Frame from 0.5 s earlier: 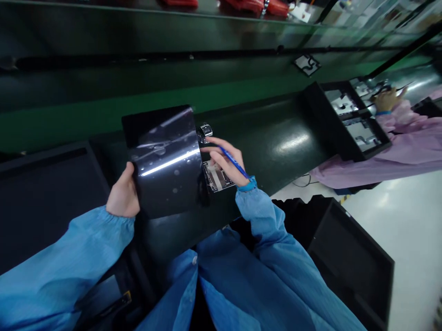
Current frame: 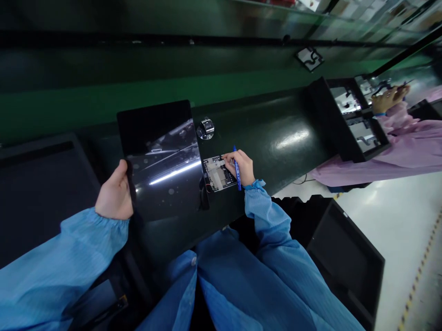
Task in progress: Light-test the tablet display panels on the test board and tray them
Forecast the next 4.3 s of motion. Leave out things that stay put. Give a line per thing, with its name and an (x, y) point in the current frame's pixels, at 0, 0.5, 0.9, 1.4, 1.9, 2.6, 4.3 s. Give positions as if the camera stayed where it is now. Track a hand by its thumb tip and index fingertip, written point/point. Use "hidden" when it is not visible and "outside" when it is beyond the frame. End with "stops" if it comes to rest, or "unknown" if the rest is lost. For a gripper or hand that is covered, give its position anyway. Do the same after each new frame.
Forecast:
tablet display panel: (162, 161) (166, 162) (167, 162) (167, 161) (174, 164) (181, 170) (175, 171)
blue pen: (238, 170) (243, 168) (208, 174) (209, 176) (221, 141) (237, 162) (245, 131)
left hand: (127, 158)/(153, 159) (129, 157)/(154, 158) (128, 157)/(156, 155) (125, 163)/(149, 155) (136, 162)/(158, 158) (144, 162)/(166, 162) (138, 163)/(155, 161)
right hand: (226, 160)/(226, 164) (229, 154)/(230, 154) (192, 168)/(210, 132) (192, 170)/(208, 135) (202, 121)/(210, 134) (197, 153)/(210, 162) (235, 101)/(219, 100)

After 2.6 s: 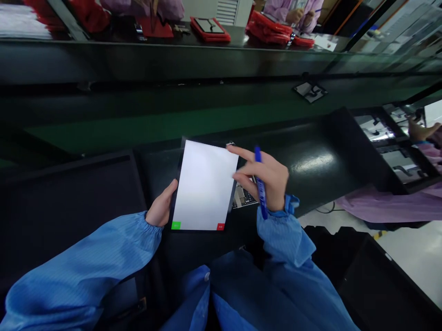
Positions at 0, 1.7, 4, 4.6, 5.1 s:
tablet display panel: (204, 186) (198, 186) hidden (128, 38) (165, 111)
blue pen: (261, 183) (265, 157) (236, 184) (254, 164) (267, 184)
left hand: (178, 176)/(193, 177) (171, 177)/(184, 176) unknown
right hand: (227, 173)/(237, 181) (258, 132)/(243, 130) (226, 181)/(226, 178) (249, 151)/(249, 144) (266, 173)/(264, 170)

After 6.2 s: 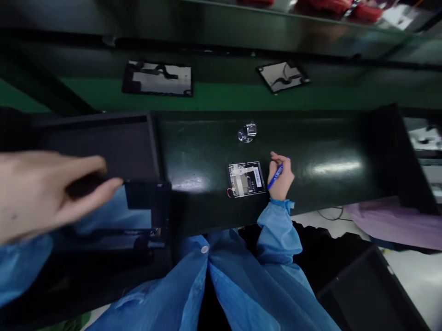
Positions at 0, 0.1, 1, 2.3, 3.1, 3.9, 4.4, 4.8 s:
tablet display panel: hidden (150, 180) (201, 157) (204, 161) (208, 165) (211, 166) stops
blue pen: (276, 176) (273, 179) (279, 196) (232, 163) (267, 178) (260, 176) stops
right hand: (274, 163)/(273, 160) (270, 165)/(269, 161) (270, 175)/(269, 165) (216, 150)/(218, 153) (253, 163)/(255, 162) (251, 163)/(250, 162) stops

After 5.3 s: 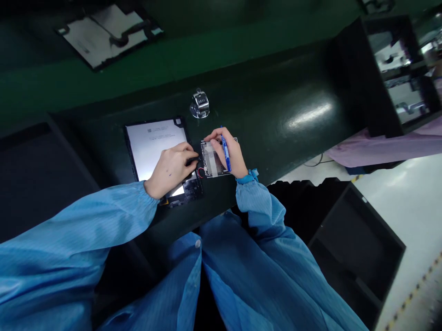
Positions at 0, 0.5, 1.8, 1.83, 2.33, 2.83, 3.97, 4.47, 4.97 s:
tablet display panel: (162, 159) (162, 159) (162, 159) (162, 159) (162, 159) (162, 159) (174, 160) (167, 153) (218, 161)
blue pen: (226, 153) (225, 155) (219, 160) (219, 160) (215, 161) (212, 162) (199, 178) (189, 182) (232, 160)
right hand: (212, 140)/(210, 139) (212, 144)/(210, 140) (206, 162)/(205, 143) (206, 162)/(205, 143) (203, 163)/(202, 145) (203, 160)/(202, 145) (184, 178)/(191, 155) (177, 176)/(186, 159) (212, 155)/(213, 142)

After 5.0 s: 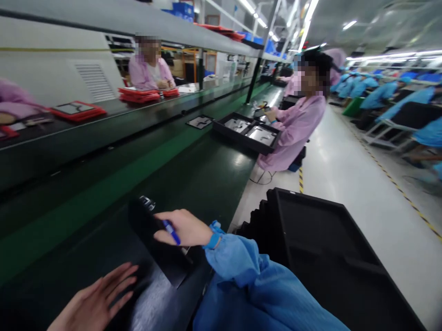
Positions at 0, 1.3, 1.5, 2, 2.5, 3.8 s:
tablet display panel: (157, 241) (85, 279) (89, 272) (52, 282) (42, 284) (88, 275)
blue pen: (171, 232) (183, 226) (180, 222) (123, 235) (114, 246) (89, 245)
clear protective film: hidden (87, 279) (97, 270) (72, 273) (63, 276) (30, 292)
left hand: (97, 275)/(118, 264) (27, 319)/(27, 311) (20, 306)/(57, 288) (11, 313)/(49, 282) (6, 315)/(27, 291) (47, 294)/(83, 272)
right hand: (150, 240)/(150, 229) (171, 222)/(173, 228) (166, 217)/(164, 219) (102, 246)/(102, 213) (89, 268)/(97, 220) (31, 266)/(81, 257)

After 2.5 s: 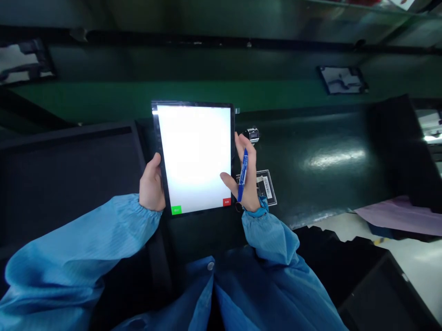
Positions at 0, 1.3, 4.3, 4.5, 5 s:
tablet display panel: (196, 158) (206, 173) (208, 212) (208, 209) (207, 204)
blue pen: (243, 175) (265, 171) (239, 165) (239, 162) (248, 156)
clear protective film: (196, 158) (206, 167) (158, 193) (154, 187) (181, 154)
left hand: (161, 151)/(171, 146) (178, 158)/(194, 161) (176, 198)/(196, 206) unknown
right hand: (223, 177)/(240, 135) (223, 148)/(239, 170) (222, 160)/(214, 152) (223, 156)/(214, 149) (232, 152)/(220, 136)

